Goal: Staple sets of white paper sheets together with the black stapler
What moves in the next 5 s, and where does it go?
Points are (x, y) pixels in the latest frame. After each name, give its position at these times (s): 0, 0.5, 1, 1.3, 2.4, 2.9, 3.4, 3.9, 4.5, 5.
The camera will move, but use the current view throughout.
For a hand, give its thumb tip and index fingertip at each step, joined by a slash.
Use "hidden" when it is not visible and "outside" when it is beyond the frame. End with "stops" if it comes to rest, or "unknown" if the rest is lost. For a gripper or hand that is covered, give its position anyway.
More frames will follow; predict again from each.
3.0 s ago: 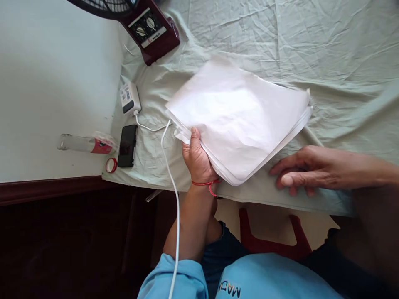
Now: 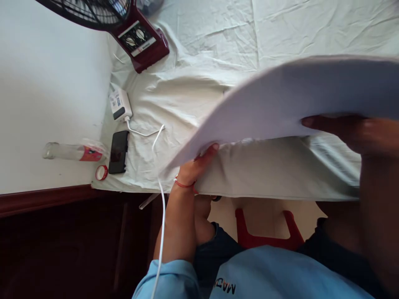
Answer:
stack of white paper sheets: (274, 104) (273, 154) (278, 185) (288, 179) (301, 198) (297, 190) (294, 184) (301, 182) (260, 132) (268, 128)
left hand: (216, 144)/(215, 138) (224, 155)/(223, 163) (237, 173)/(228, 183) (224, 143)/(222, 140) (218, 137)/(228, 130) (218, 137)/(226, 124) (218, 140)/(232, 121) (210, 125)/(211, 120) (225, 134)/(223, 140) (219, 129)/(217, 139)

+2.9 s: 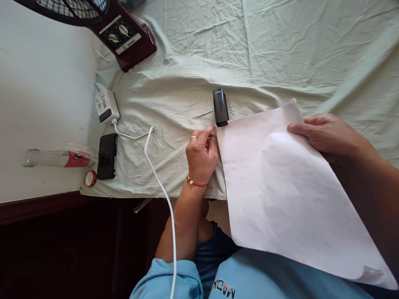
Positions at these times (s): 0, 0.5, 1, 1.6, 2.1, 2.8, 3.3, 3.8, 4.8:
stack of white paper sheets: (290, 192) (287, 185) (292, 185) (251, 134) (259, 129) (259, 125) stops
left hand: (210, 139)/(217, 126) (210, 142)/(224, 122) (200, 128)/(201, 123) (216, 137)/(214, 143) (209, 132)/(208, 141) (204, 134)/(208, 136) (205, 133)/(201, 141) (206, 135)/(210, 135) (211, 135)/(199, 135)

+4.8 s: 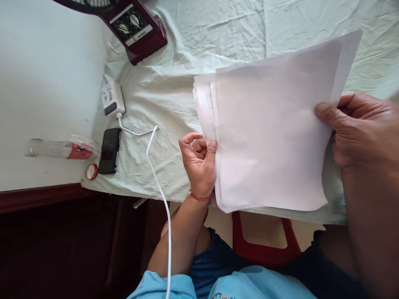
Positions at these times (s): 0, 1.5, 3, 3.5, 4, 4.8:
stack of white paper sheets: (272, 135) (270, 134) (267, 141) (269, 143) (269, 143) (231, 127)
left hand: (219, 139)/(206, 138) (217, 140)/(212, 147) (222, 142)/(221, 144) (228, 144)/(226, 141) (229, 144)/(228, 140) (184, 131)/(188, 127)
right hand: (314, 109)/(318, 105) (313, 107)/(314, 106) (305, 115)/(305, 108) (301, 118)/(300, 109) (301, 117)/(300, 108) (307, 103)/(298, 134)

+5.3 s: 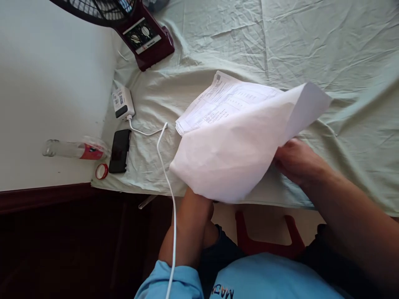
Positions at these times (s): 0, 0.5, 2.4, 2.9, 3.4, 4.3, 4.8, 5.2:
stack of white paper sheets: (240, 137) (259, 131) (287, 122) (279, 108) (287, 176) (281, 178) (278, 176) (278, 175)
black stapler: hidden hidden (238, 105) (238, 105) (238, 105) (238, 105) (236, 113) (236, 111)
right hand: (253, 146)/(252, 138) (282, 133)/(287, 116) (321, 131)/(341, 117) (311, 125)/(323, 115) (334, 152)/(316, 112) (290, 141)/(293, 152) (284, 138)/(289, 145) (282, 131)/(288, 140)

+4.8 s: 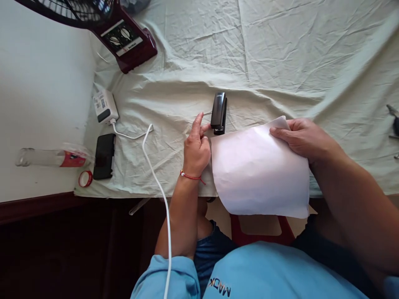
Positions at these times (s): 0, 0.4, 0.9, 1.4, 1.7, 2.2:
stack of white paper sheets: (261, 170) (260, 169) (262, 170) (258, 168) (263, 166) (269, 165)
left hand: (205, 139)/(205, 113) (207, 139)/(207, 120) (216, 135)/(208, 123) (211, 134)/(205, 126) (214, 136)/(219, 131) (214, 135)/(220, 128)
right hand: (263, 135)/(269, 141) (261, 129)/(267, 137) (266, 127)/(270, 136) (264, 128)/(266, 136) (274, 124)/(279, 130) (282, 123)/(281, 130)

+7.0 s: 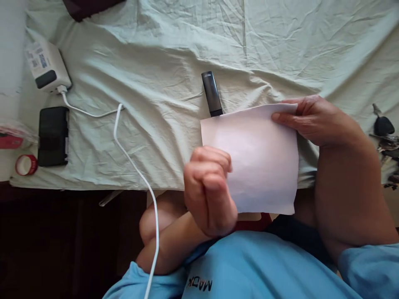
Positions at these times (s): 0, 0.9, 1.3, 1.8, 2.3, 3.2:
stack of white paper sheets: (252, 159) (241, 113) (254, 112) (260, 112) (261, 108) (258, 108)
right hand: (266, 119)/(269, 123) (284, 85)/(285, 85) (279, 97)/(280, 87) (295, 90)/(297, 78) (295, 90)/(298, 78) (294, 87)/(301, 77)

